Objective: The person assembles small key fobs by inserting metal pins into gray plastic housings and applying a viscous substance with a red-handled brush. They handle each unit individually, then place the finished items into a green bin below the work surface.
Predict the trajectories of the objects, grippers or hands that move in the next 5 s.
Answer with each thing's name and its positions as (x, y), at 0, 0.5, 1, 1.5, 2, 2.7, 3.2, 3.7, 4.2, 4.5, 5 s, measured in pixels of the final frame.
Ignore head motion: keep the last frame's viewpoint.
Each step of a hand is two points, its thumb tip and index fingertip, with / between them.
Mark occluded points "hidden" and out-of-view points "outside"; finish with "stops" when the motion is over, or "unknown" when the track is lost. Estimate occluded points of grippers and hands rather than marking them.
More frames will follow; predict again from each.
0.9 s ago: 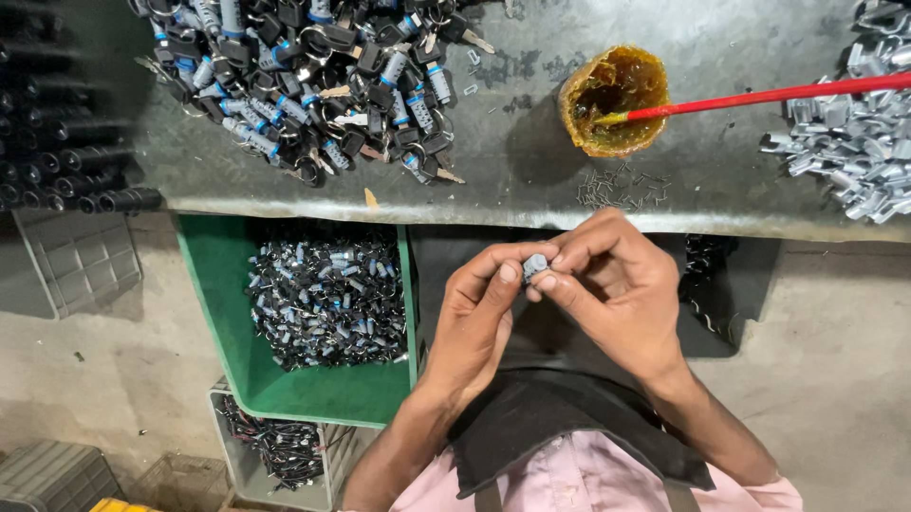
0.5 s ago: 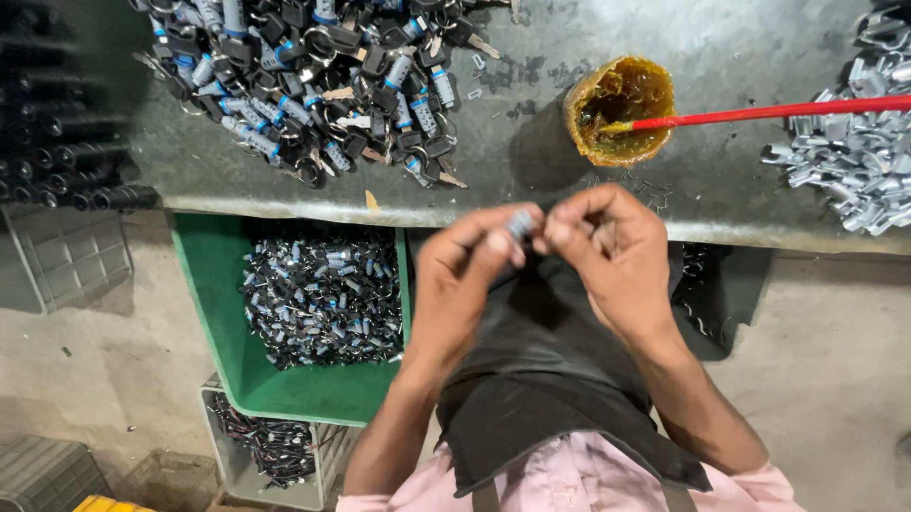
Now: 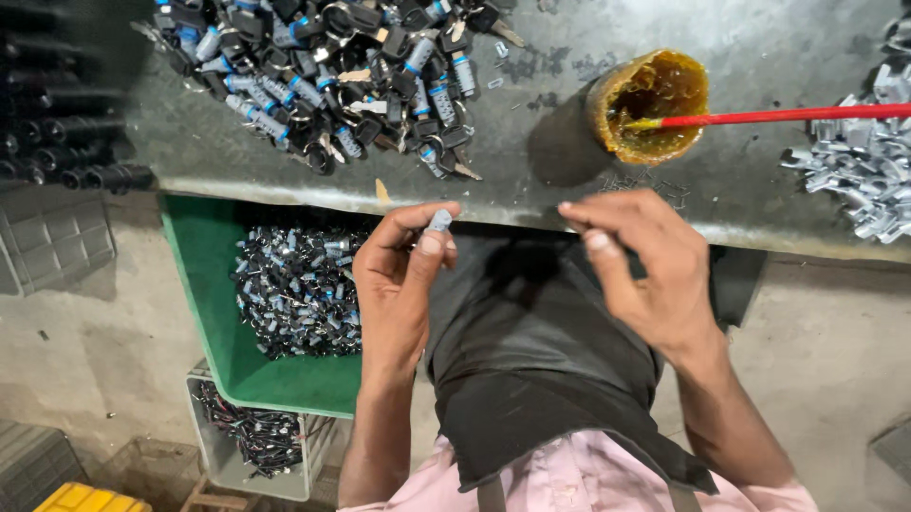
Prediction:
red-handled brush: (769, 115) (769, 115) (769, 115) (769, 115) (807, 159) (811, 189) (788, 135) stops
gray lock cylinder with keys: (440, 222) (507, 253) (544, 261) (558, 264) (581, 153) (566, 229) hidden hidden hidden hidden hidden
gray lock cylinder with keys: hidden hidden hidden hidden hidden hidden hidden hidden (444, 134) (530, 263) (561, 265)
left hand: (438, 232)/(448, 209) (501, 264)/(507, 236) (531, 276)/(544, 255) (541, 286)/(546, 259) (554, 182)/(571, 167) (552, 260)/(575, 222) (386, 172)/(370, 134) (478, 124)/(454, 93) (473, 148)/(446, 137) (531, 284)/(535, 243) (548, 282)/(560, 253)
right hand: (586, 233)/(566, 204) (560, 256)/(560, 243) (565, 274)/(577, 263) (720, 190)/(782, 129) (880, 169)/(878, 158) (857, 204)/(857, 191) (615, 226)/(619, 191) (560, 244)/(563, 205) (578, 220)/(591, 212) (577, 254)/(585, 244) (581, 281)/(594, 269)

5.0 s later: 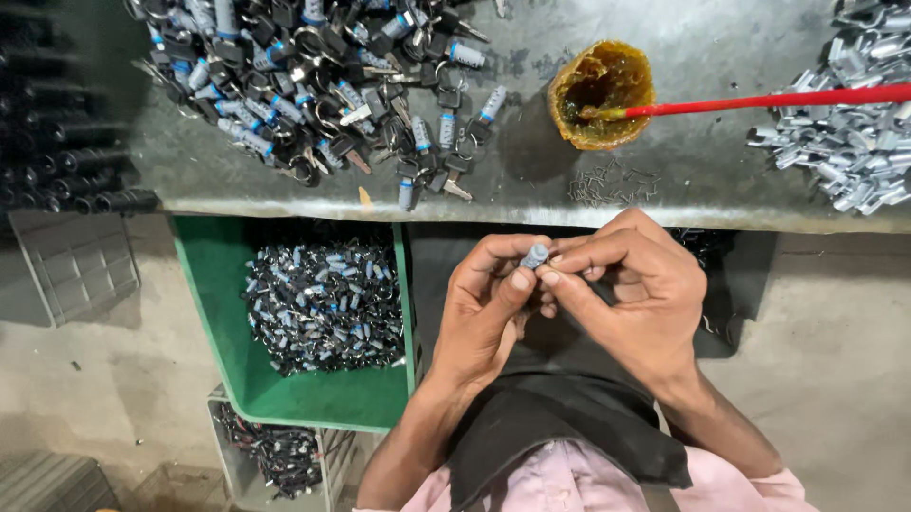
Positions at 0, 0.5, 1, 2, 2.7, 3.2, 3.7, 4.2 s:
gray lock cylinder with keys: (421, 135) (421, 135) (421, 135) (421, 135) (414, 231) (403, 229) (395, 214) (492, 305)
left hand: (522, 275)/(535, 247) (537, 270)/(553, 246) (525, 262)/(529, 241) (409, 280)/(393, 274) (409, 232)/(426, 212) (399, 236)/(421, 216) (390, 231)/(411, 210) (473, 295)/(497, 273)
right hand: (554, 272)/(564, 260) (573, 271)/(587, 258) (685, 200)/(761, 126) (593, 247)/(585, 207) (539, 244)/(532, 220) (475, 243)/(485, 235) (407, 227)/(412, 212) (519, 298)/(566, 249)

